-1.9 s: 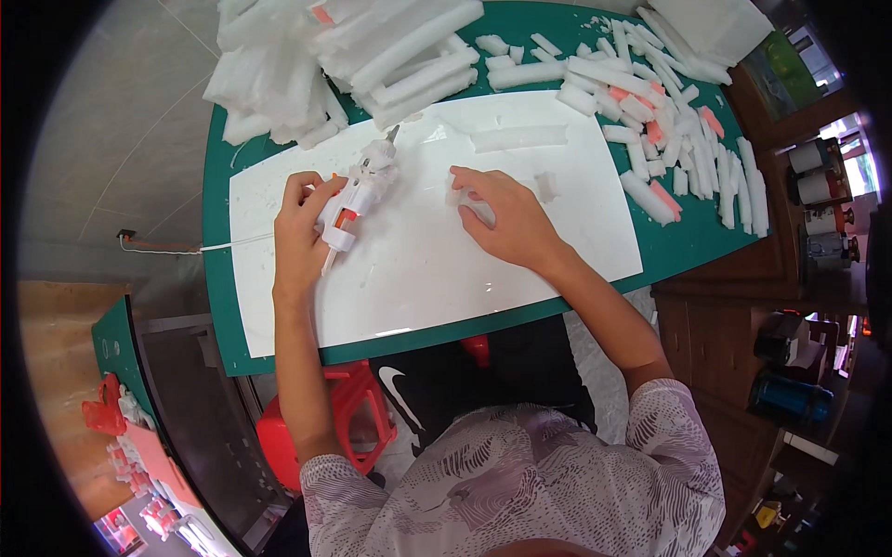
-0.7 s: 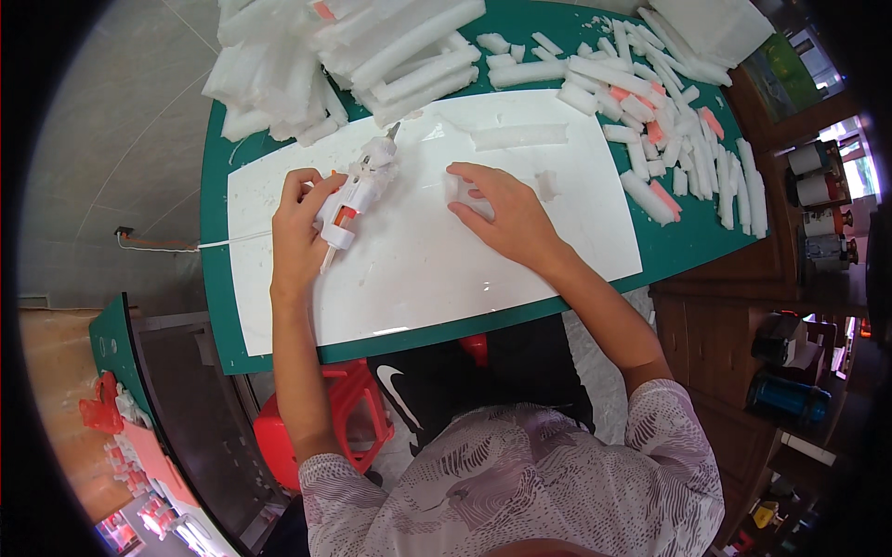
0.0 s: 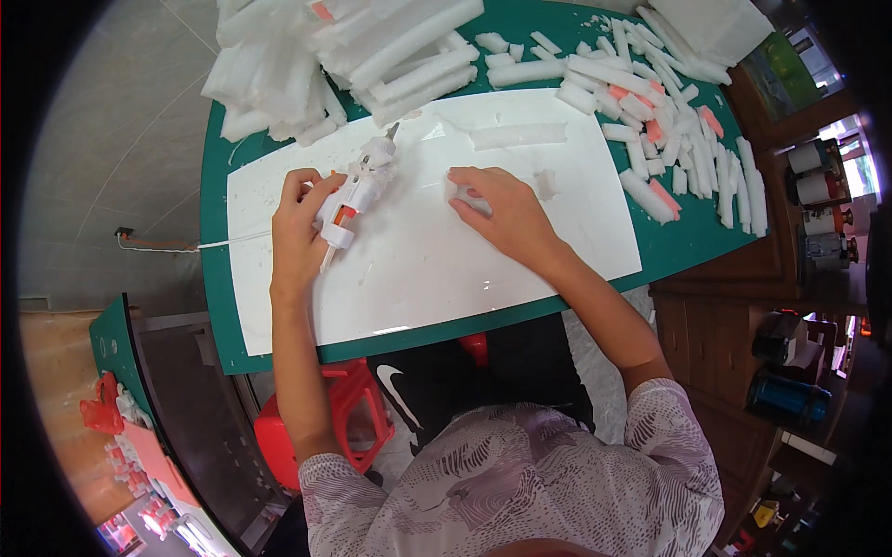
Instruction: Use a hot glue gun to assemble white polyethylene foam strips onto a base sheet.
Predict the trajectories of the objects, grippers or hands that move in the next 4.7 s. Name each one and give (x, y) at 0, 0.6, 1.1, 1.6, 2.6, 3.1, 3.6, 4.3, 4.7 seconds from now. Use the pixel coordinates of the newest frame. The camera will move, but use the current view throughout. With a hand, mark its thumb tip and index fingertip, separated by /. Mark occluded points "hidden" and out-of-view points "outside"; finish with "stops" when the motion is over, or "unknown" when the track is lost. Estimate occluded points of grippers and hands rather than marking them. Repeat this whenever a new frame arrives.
white hot glue gun with orange trigger: (354, 196) (354, 195) (354, 195) (354, 195) (358, 210) (381, 234) stops
white foam strip with end blocks: (481, 198) (482, 197) (484, 195) (488, 184) (500, 170) (502, 170) (499, 173) stops
left hand: (348, 211)/(339, 179) (347, 209)/(339, 179) (347, 210)/(340, 180) (348, 210)/(340, 180) (355, 223)/(351, 187) (378, 248)/(382, 216) stops
right hand: (459, 202)/(456, 176) (459, 202)/(456, 176) (469, 202)/(460, 167) (478, 199)/(463, 161) (492, 189)/(493, 136) (495, 189)/(494, 139) (492, 192)/(490, 143) stops

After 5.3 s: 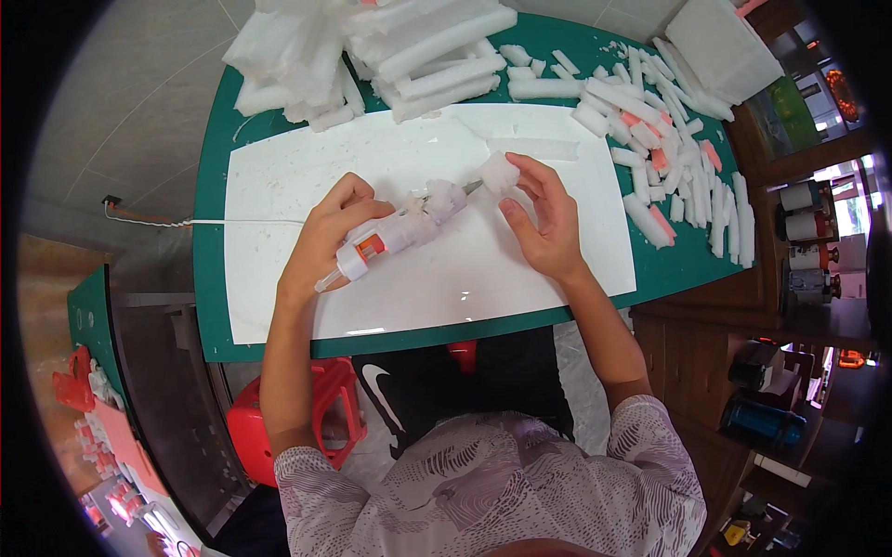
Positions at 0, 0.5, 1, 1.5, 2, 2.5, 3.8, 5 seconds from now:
white hot glue gun with orange trigger: (396, 231) (375, 215) (371, 194) (360, 194) (343, 204) stops
white foam strip with end blocks: (511, 185) (512, 184) (509, 186) (504, 185) (492, 194) (487, 204) (491, 212) (491, 213)
left hand: (381, 244)/(386, 212) (367, 230)/(371, 195) (329, 215)/(353, 176) (320, 217)/(334, 176) (443, 206)/(471, 154) (445, 214)/(470, 169) (452, 223)/(470, 182) (455, 226)/(470, 185)
right hand: (500, 203)/(506, 155) (505, 199)/(508, 153) (505, 196)/(507, 152) (499, 195)/(497, 153) (495, 205)/(483, 164) (493, 213)/(479, 171) (484, 225)/(481, 178) (483, 226)/(483, 180)

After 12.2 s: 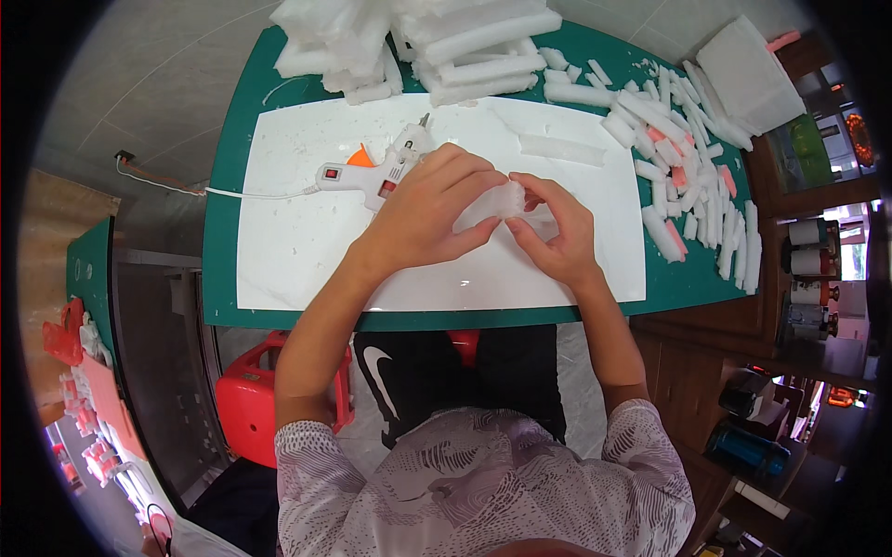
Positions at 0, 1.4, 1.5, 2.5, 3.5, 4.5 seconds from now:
white foam strip with end blocks: (521, 207) (521, 207) (521, 207) (520, 207) (511, 240) (529, 234)
left hand: (487, 218)/(500, 181) (487, 216)/(501, 179) (487, 215)/(500, 178) (486, 213)/(500, 178) (446, 182)/(469, 163) (433, 168)/(455, 155)

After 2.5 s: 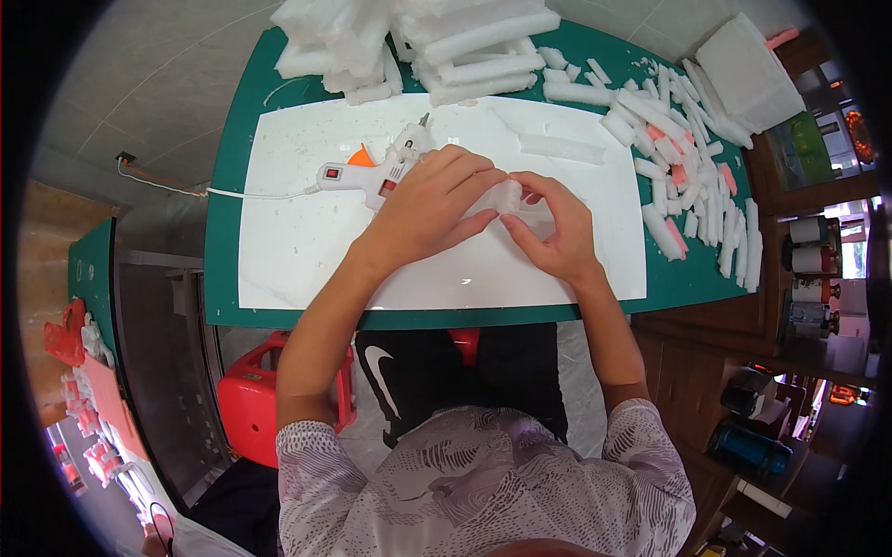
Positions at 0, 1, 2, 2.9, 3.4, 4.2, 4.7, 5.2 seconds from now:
white hot glue gun with orange trigger: (382, 173) (382, 173) (382, 173) (400, 168) (395, 151) (466, 105) (468, 116) (466, 119)
white foam strip with end blocks: (520, 206) (511, 239) (529, 232) stops
plain white foam strip: (562, 148) (562, 148) (562, 148) (573, 116) (569, 119) (553, 144) (550, 161) (551, 160)
left hand: (485, 212)/(500, 177) (446, 181)/(469, 163) (433, 167)/(455, 154) (328, 187)/(355, 147) (326, 194)/(350, 163) (410, 150)/(430, 130) (416, 166)/(436, 145) (411, 171)/(430, 155)

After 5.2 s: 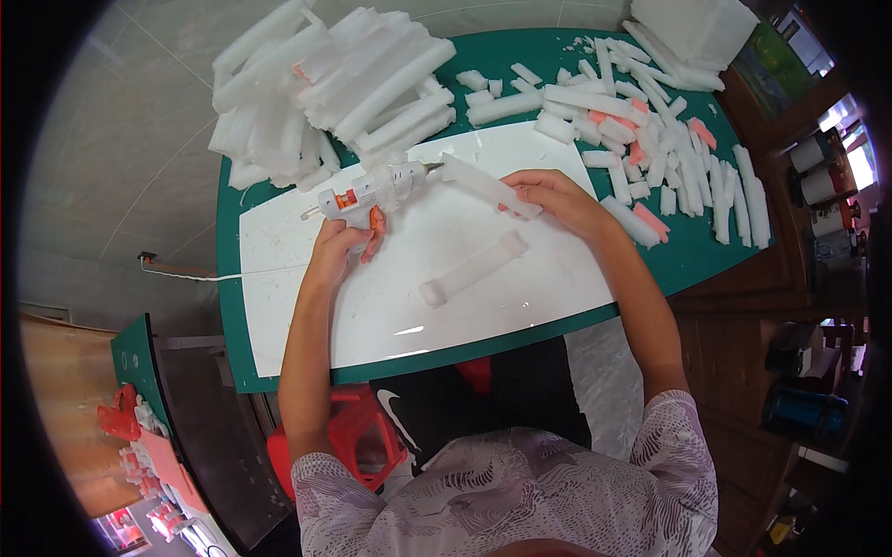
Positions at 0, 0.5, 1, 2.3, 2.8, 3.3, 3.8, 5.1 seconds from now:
white hot glue gun with orange trigger: (368, 192) (372, 204) (388, 220) (386, 211) (383, 192) (382, 190) (384, 192) (362, 181)
plain white foam strip: (489, 187) (526, 145) (513, 148) (514, 148) (552, 183) (531, 199) (517, 216) (461, 267)
left hand: (362, 238)/(376, 218) (364, 244)/(379, 210) (372, 260)/(389, 234) (372, 254)/(396, 220) (369, 234)/(382, 204) (371, 229)/(387, 206) (371, 231)/(389, 204) (356, 217)/(375, 185)
right hand: (516, 193)/(496, 192) (531, 173)/(506, 152) (511, 186)/(487, 150) (512, 178)/(489, 146) (547, 220)/(530, 181) (543, 224)/(519, 193) (537, 230)/(512, 203) (521, 256)/(487, 237)

